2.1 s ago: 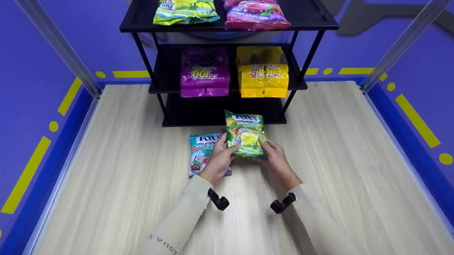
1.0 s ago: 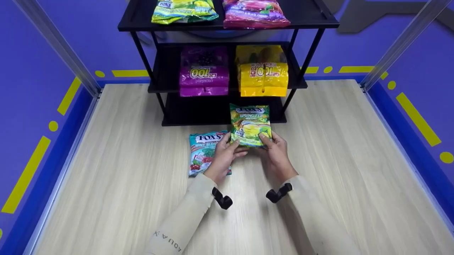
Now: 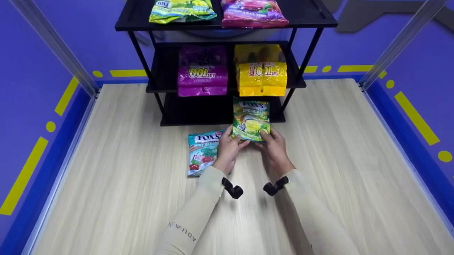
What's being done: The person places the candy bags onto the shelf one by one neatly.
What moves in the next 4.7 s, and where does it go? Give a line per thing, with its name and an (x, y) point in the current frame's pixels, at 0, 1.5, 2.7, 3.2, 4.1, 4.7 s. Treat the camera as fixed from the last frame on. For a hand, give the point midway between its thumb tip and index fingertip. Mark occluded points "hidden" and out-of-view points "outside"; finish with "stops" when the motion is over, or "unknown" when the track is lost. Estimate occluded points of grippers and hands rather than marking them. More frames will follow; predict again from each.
green Fox's candy bag: (250, 119) (249, 119) (247, 112) stops
left hand: (239, 132) (239, 128) (227, 140) (208, 143) (188, 153) (190, 153)
right hand: (264, 131) (267, 135) (264, 125) (263, 122) (263, 121) (254, 133)

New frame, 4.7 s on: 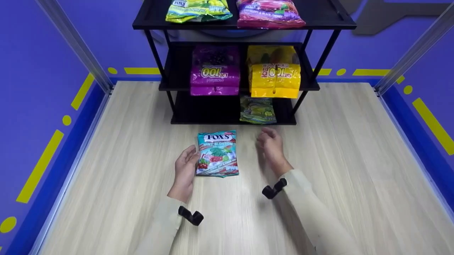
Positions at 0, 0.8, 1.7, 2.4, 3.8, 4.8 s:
teal Fox's candy bag: (218, 153) (218, 153) (219, 154) (223, 149) (221, 140) (221, 137)
left hand: (199, 152) (201, 152) (203, 153) (206, 152) (211, 150) (215, 153)
right hand: (264, 135) (242, 148) (231, 151) (235, 148) (233, 152) (234, 148)

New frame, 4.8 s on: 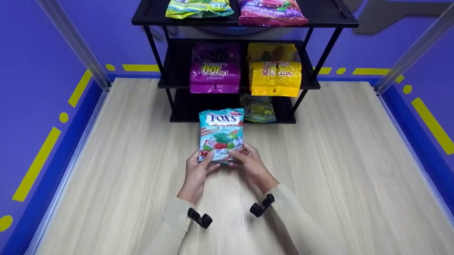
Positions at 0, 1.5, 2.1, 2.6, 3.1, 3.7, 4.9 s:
teal Fox's candy bag: (221, 135) (219, 125) (220, 122) (220, 123) (220, 126) (219, 124) (217, 122)
left hand: (215, 151) (214, 139) (216, 135) (216, 134) (216, 134) (214, 133) (204, 140)
right hand: (233, 147) (241, 145) (244, 147) (242, 145) (243, 145) (238, 143) (237, 140)

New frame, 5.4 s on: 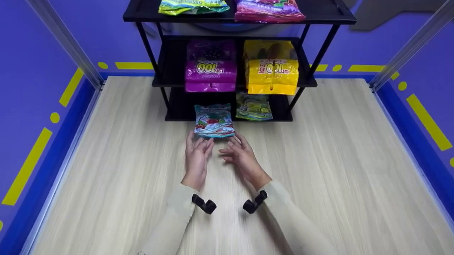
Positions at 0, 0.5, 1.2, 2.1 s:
teal Fox's candy bag: (214, 120) (214, 117) (212, 112) (211, 108)
left hand: (202, 139) (202, 136) (201, 132) (200, 126)
right hand: (235, 139) (235, 136) (233, 131) (231, 126)

